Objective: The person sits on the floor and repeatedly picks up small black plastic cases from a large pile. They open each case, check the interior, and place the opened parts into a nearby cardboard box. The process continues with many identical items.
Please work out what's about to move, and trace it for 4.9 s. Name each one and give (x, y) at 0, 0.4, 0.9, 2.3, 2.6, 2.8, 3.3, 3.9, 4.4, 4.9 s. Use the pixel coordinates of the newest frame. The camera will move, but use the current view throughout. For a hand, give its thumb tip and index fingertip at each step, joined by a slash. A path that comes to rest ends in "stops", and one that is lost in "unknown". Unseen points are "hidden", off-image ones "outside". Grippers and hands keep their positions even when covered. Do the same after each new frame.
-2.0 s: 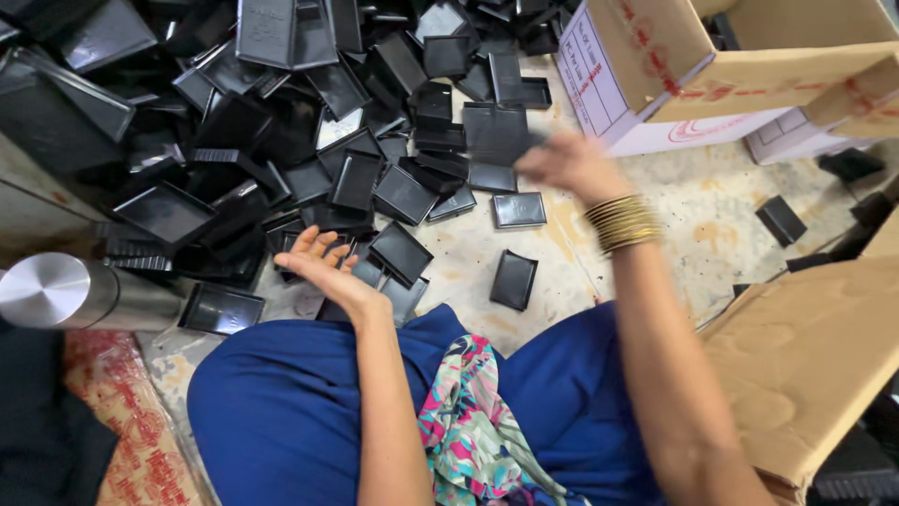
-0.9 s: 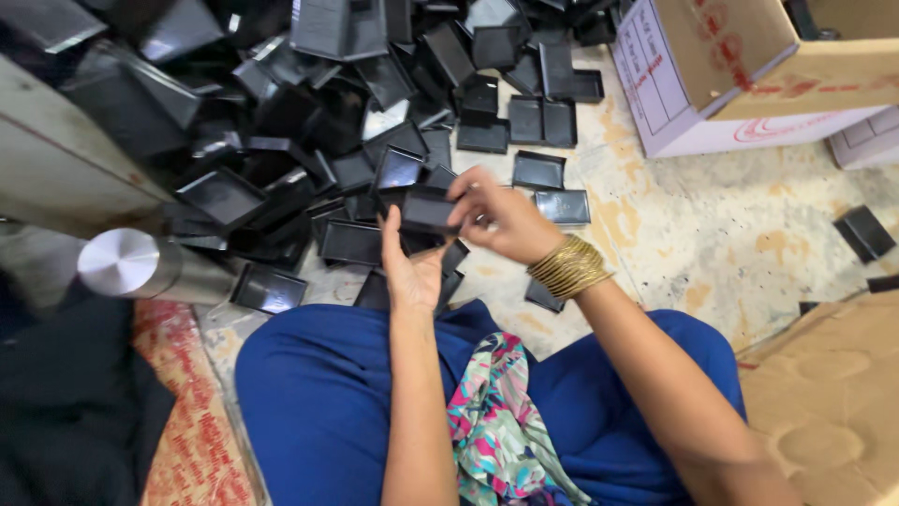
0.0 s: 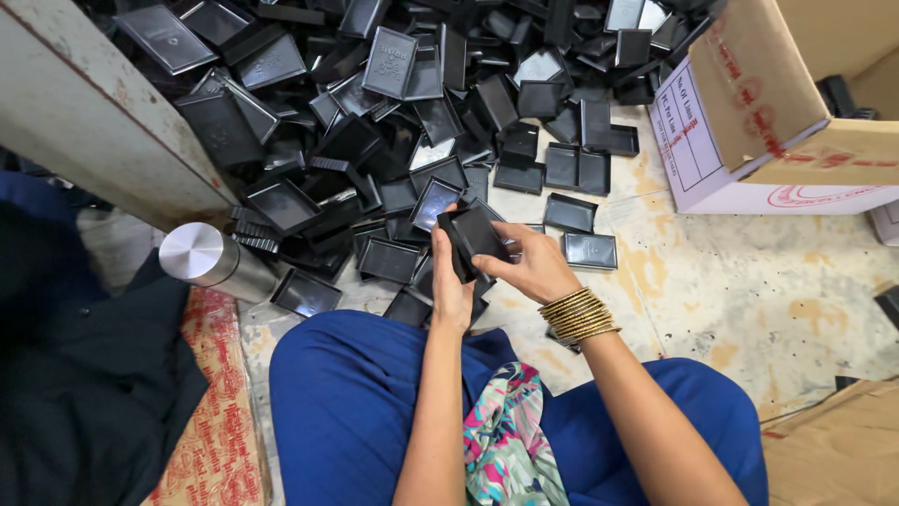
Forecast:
black plastic case: (473, 239) (468, 237) (467, 245) (438, 280) (779, 54) hidden hidden hidden hidden hidden
left hand: (438, 232)/(453, 207) (438, 234)/(451, 209) (441, 236)/(454, 211) (377, 245)/(411, 271) (334, 235)/(344, 232) (313, 229)/(294, 251) (304, 196)/(262, 216) (399, 192)/(393, 197) (353, 195)/(325, 223) (348, 220)/(371, 215)
right hand: (478, 265)/(495, 227) (478, 262)/(495, 204) (465, 278)/(480, 208) (466, 311)/(474, 283) (743, 129)/(720, 116) (687, 139)/(680, 122) (612, 177)/(605, 162) (575, 201)/(569, 188) (561, 237)/(567, 225) (507, 245)/(510, 226)

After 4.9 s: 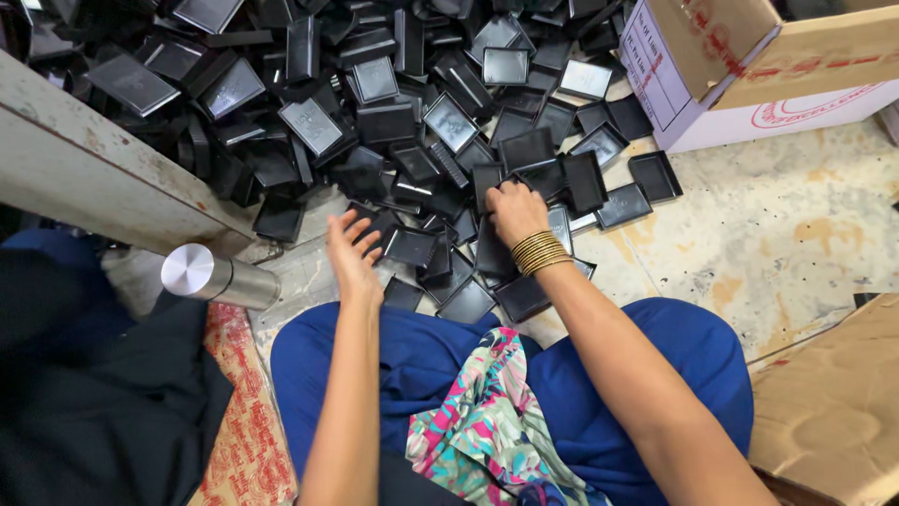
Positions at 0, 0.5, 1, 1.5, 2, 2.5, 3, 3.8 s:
ribbed black plastic case half: hidden hidden (390, 246) (408, 261) (409, 252) (407, 237) (398, 244) (591, 65)
black plastic case lid: hidden hidden (500, 186) (413, 232) (442, 192) (415, 232) (400, 241) (591, 65)
left hand: (331, 219)/(356, 211) (424, 264)/(415, 239) (433, 265)/(418, 242) (376, 231)/(380, 225) (371, 219)/(403, 193) (366, 224)/(381, 192) (341, 231)/(362, 202) (334, 233)/(364, 216)
right hand: (491, 217)/(491, 198) (500, 214)/(501, 202) (501, 183)/(504, 178) (414, 250)/(427, 238) (436, 229)/(458, 201) (409, 272)/(412, 197) (414, 268)/(416, 209) (617, 105)/(628, 102)

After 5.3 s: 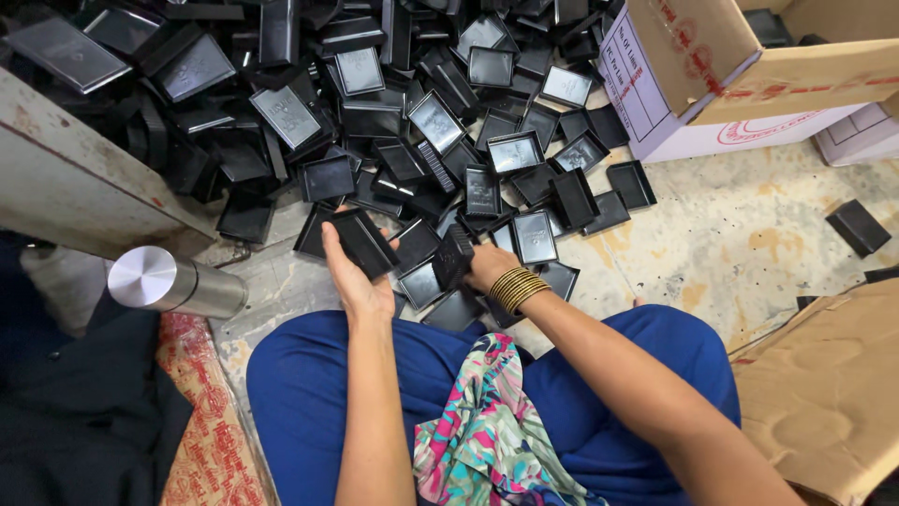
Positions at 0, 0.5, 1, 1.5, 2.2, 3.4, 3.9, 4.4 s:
ribbed black plastic case half: (364, 243) (374, 244) (394, 246) (403, 244) (410, 243) (515, 120) hidden hidden
black plastic case lid: hidden hidden (447, 214) (417, 236) (416, 238) (515, 120) hidden hidden
ribbed black plastic case half: hidden hidden hidden hidden hidden (409, 262) (409, 262) (412, 240)
left hand: (322, 227)/(345, 207) (334, 223)/(356, 209) (357, 214)/(379, 208) (372, 216)/(394, 199) (380, 222)/(404, 199) (304, 243)/(342, 224) (333, 230)/(352, 224) (409, 245)/(410, 239)
right hand: (462, 276)/(469, 263) (468, 267)/(477, 258) (472, 222)/(463, 229) (420, 255)/(432, 224) (410, 270)/(412, 200) (543, 144)/(540, 146) (474, 239)/(469, 222) (478, 227)/(498, 184)

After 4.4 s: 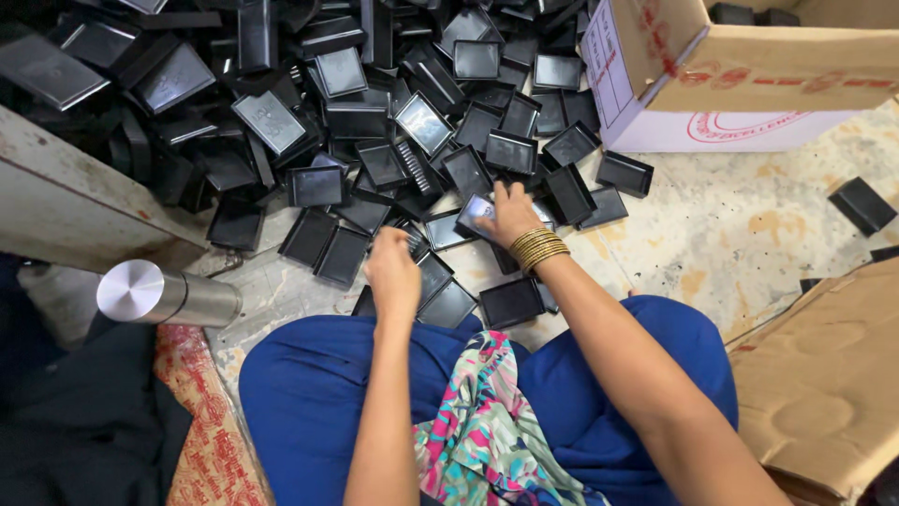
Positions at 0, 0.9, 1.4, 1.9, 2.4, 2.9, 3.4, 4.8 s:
ribbed black plastic case half: (405, 239) (384, 243) (384, 242) (383, 242) (367, 272) (496, 117) hidden hidden
black plastic case lid: (479, 216) (401, 223) (393, 236) (391, 236) (371, 277) (497, 117) hidden hidden
left hand: (402, 244)/(403, 239) (348, 220)/(364, 194) (341, 223)/(352, 191) (341, 224)/(349, 191) (296, 250)/(340, 266) (301, 244)/(337, 226) (318, 236)/(337, 229) (322, 226)/(344, 202)
right hand: (471, 223)/(490, 179) (408, 264)/(404, 199) (399, 272)/(396, 210) (392, 279)/(392, 217) (397, 300)/(390, 261) (537, 142)/(532, 137) (507, 171)/(516, 158) (442, 259)/(448, 230)

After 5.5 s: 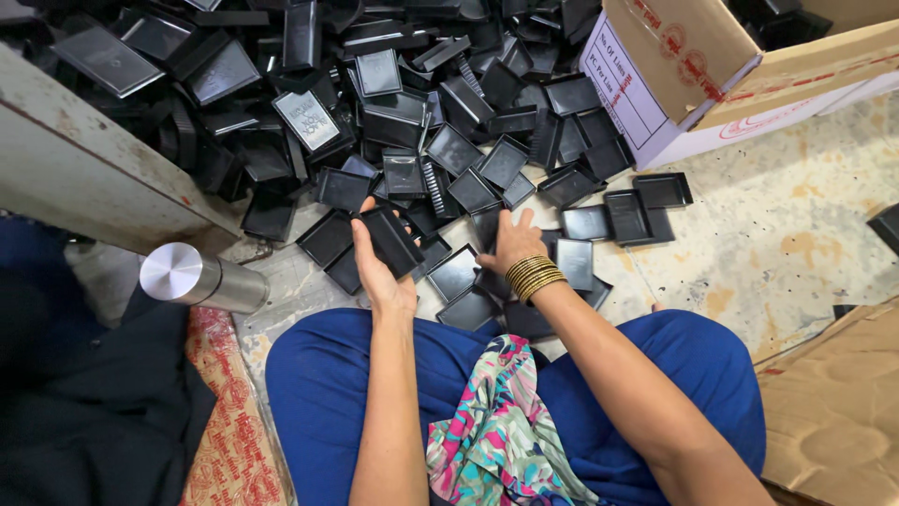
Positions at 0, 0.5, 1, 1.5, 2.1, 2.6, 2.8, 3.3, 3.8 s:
ribbed black plastic case half: (389, 240) (395, 242) (415, 238) (422, 236) (395, 271) hidden hidden hidden hidden
black plastic case lid: hidden hidden (446, 194) (429, 231) (397, 276) hidden hidden hidden hidden
black plastic case: hidden hidden hidden hidden hidden hidden hidden (425, 175) (436, 233)
left hand: (352, 223)/(370, 199) (357, 220)/(380, 197) (381, 215)/(403, 193) (395, 219)/(416, 193) (318, 237)/(372, 263) (345, 255)/(375, 230) (327, 280)/(348, 251) (355, 242)/(364, 234) (406, 221)/(411, 199)
right hand: (478, 264)/(507, 220) (486, 262)/(520, 230) (449, 225)/(466, 179) (416, 259)/(422, 196) (416, 299)/(410, 267) (639, 93)/(622, 76) (458, 170)/(457, 144) (423, 201)/(425, 178) (457, 243)/(464, 206)

